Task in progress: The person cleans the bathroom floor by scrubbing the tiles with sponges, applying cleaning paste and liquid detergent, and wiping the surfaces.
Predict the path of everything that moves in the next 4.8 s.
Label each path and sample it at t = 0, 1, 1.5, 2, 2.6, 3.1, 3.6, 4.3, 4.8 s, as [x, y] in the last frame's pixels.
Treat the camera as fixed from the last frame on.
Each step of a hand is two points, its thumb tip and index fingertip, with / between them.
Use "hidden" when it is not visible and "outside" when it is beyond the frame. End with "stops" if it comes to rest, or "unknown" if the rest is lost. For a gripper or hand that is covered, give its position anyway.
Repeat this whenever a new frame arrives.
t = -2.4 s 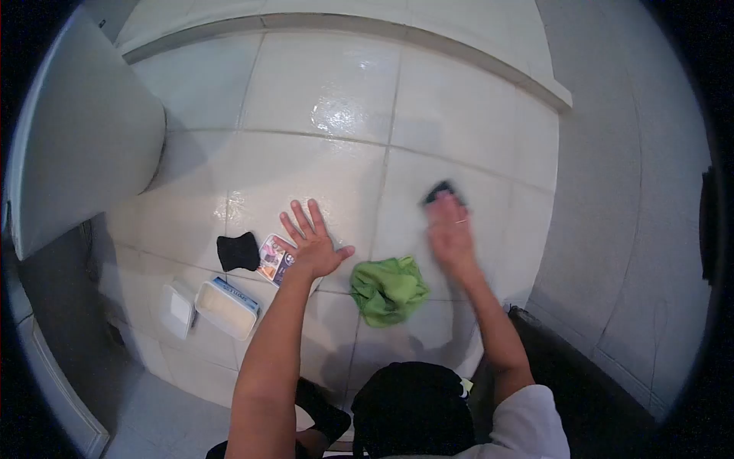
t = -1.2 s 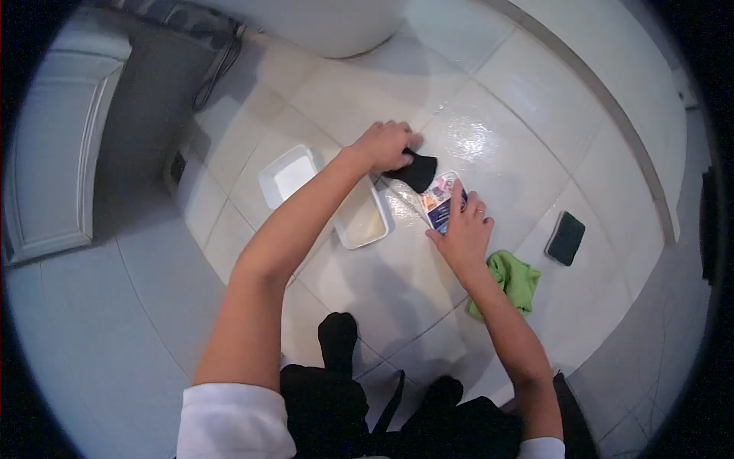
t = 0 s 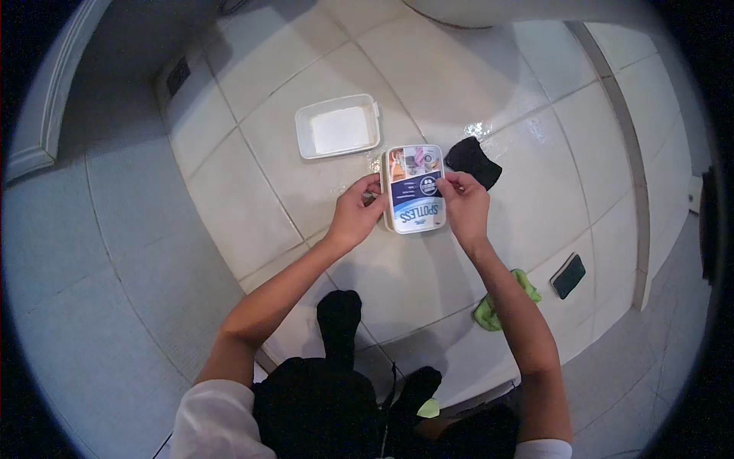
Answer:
dark green rectangular scouring sponge: [568, 275] [568, 275] [568, 275] [568, 275] [568, 275] [568, 275] [568, 275] [568, 275] [580, 201]
black hourglass-shaped sponge: [474, 163] [474, 163] [474, 163] [474, 163] [474, 163] [474, 163] [502, 97] [542, 135] [488, 127]
printed Spotless tub lid: [415, 188] [413, 184] [413, 185] [389, 226] [369, 256] [295, 362] hidden hidden hidden
tub of cleaning paste: [413, 193] [413, 187] [412, 188] [378, 201] [349, 245] [300, 356] hidden hidden hidden
white rectangular plastic container: [338, 126] [338, 126] [338, 126] [338, 126] [338, 126] [338, 126] [338, 126] [452, 108] [494, 124]
left hand: [386, 192]/[383, 180] [387, 189]/[385, 179] [396, 211]/[385, 196] [349, 241]/[347, 221] [343, 282]/[339, 261] [327, 363]/[318, 365] [387, 161]/[382, 167] [421, 116]/[415, 108] [465, 129]/[479, 107]
right hand: [441, 181]/[443, 180] [434, 175]/[441, 177] [434, 210]/[442, 203] [418, 204]/[418, 187] [373, 233]/[375, 221] [499, 111]/[497, 106] [501, 132]/[516, 115] [539, 150]/[541, 143] [568, 204]/[591, 208]

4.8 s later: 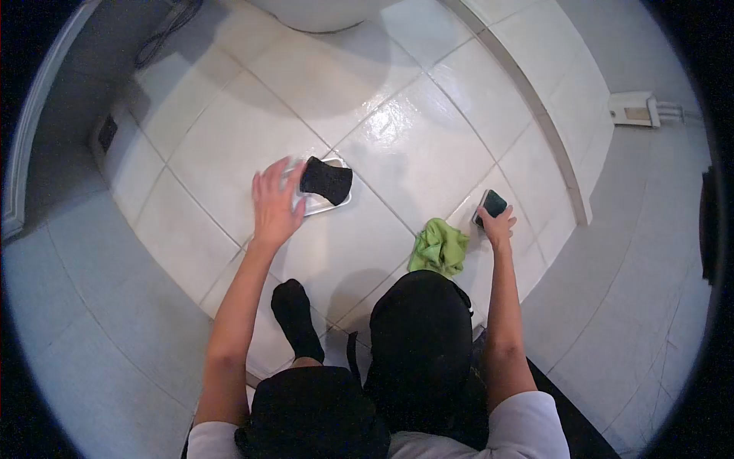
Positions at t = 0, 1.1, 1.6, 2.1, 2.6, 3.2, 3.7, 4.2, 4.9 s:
dark green rectangular scouring sponge: [491, 208] [367, 177] [387, 199] [323, 120] [285, 103] [312, 95] [320, 101] [308, 56] [187, 65]
black hourglass-shaped sponge: [326, 181] [210, 215] [203, 205] stops
white rectangular plastic container: [319, 188] [209, 212] [201, 197] stops
left hand: [298, 194]/[302, 162] [187, 222]/[178, 203] [281, 172]/[274, 143] [268, 171]/[252, 143] [279, 153]/[256, 120] [332, 108]/[318, 74] [330, 114]/[327, 81] [322, 67]/[315, 44] [201, 63]/[183, 58]
right hand: [478, 210]/[510, 202] [371, 199]/[376, 186] [387, 217]/[380, 199] [321, 142]/[319, 126] [323, 112]/[327, 92] [390, 166]/[404, 141] stops

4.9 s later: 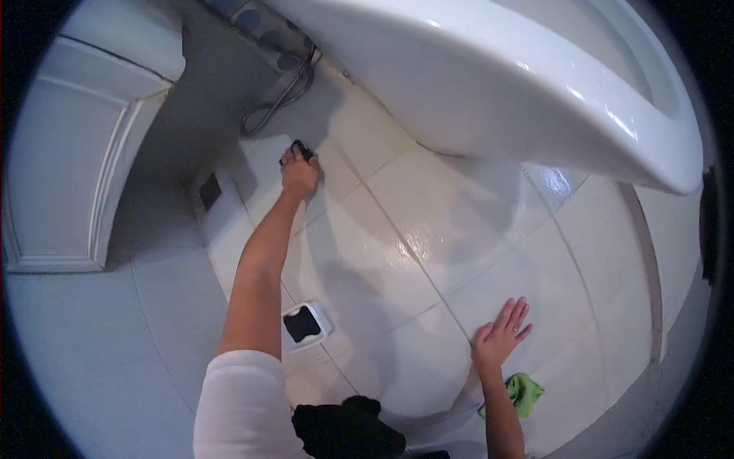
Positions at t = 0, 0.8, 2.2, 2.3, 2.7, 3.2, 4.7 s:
dark green rectangular scouring sponge: [298, 154] [372, 126] [435, 218] [410, 180] [395, 203] [357, 210] [554, 247]
left hand: [313, 158]/[293, 144] [388, 141]/[383, 114] [444, 239]/[445, 210] [431, 195]/[421, 170] [411, 223]/[404, 198] [380, 226]/[364, 202] [305, 339]/[294, 313]

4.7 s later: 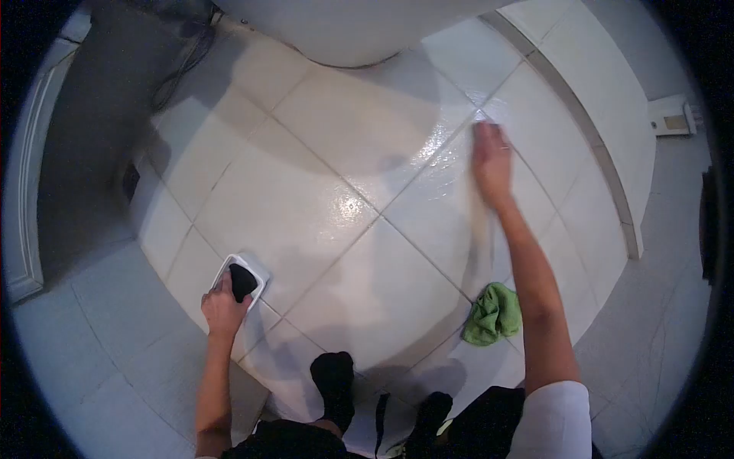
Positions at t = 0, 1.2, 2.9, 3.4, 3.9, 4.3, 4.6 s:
dark green rectangular scouring sponge: [487, 133] [476, 251] hidden hidden hidden hidden hidden
black hourglass-shaped sponge: [241, 281] [373, 168] [365, 172] stops
left hand: [245, 301]/[226, 273] [376, 187]/[377, 154] unknown
right hand: [477, 148]/[479, 125] [473, 269]/[468, 262] unknown

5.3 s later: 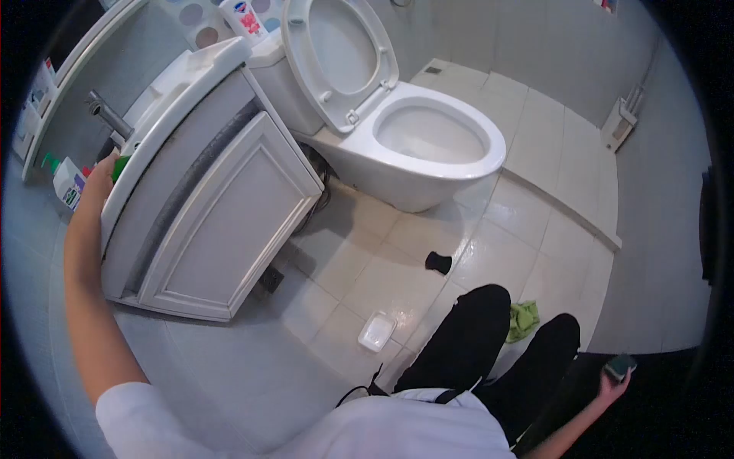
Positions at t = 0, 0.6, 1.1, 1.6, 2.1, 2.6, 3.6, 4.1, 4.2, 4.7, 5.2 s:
dark green rectangular scouring sponge: [620, 367] [619, 285] [576, 239] [542, 250] [511, 249] [493, 294] hidden hidden hidden [465, 305] [523, 259]
green detergent bottle with red cap: [118, 169] [48, 156] [544, 273] [516, 277] [370, 300] [370, 296] hidden hidden hidden hidden hidden
left hand: [121, 153]/[124, 160] [66, 156]/[48, 174] [571, 245]/[557, 233] [541, 262]/[528, 251] [379, 281]/[369, 274] [364, 296]/[342, 284] unknown
right hand: [630, 368]/[627, 360] [630, 289]/[622, 276] [587, 239]/[572, 227] [551, 245]/[534, 240] [517, 245]/[504, 246] [486, 296]/[490, 289] unknown

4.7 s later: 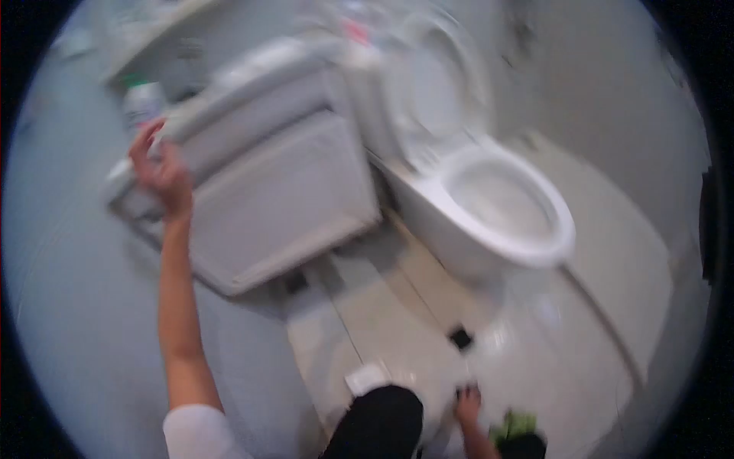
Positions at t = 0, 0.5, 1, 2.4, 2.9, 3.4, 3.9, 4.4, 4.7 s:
dark green rectangular scouring sponge: [467, 392] [546, 369] [487, 365] [485, 360] stops
black hourglass-shaped sponge: [460, 337] [457, 339] [355, 306] [438, 316] [378, 324] [397, 328] [380, 313] [301, 355] [287, 322]
left hand: [162, 140]/[160, 121] [468, 352]/[474, 340] [369, 309]/[362, 297] [438, 320]/[435, 307] [384, 326]/[372, 314] [398, 331]/[391, 315] [385, 317]/[374, 301] [311, 357]/[302, 349] [298, 321]/[289, 316]
right hand: [458, 398]/[465, 385] [537, 378]/[545, 361] [478, 372]/[482, 359] [478, 366]/[484, 352] stops

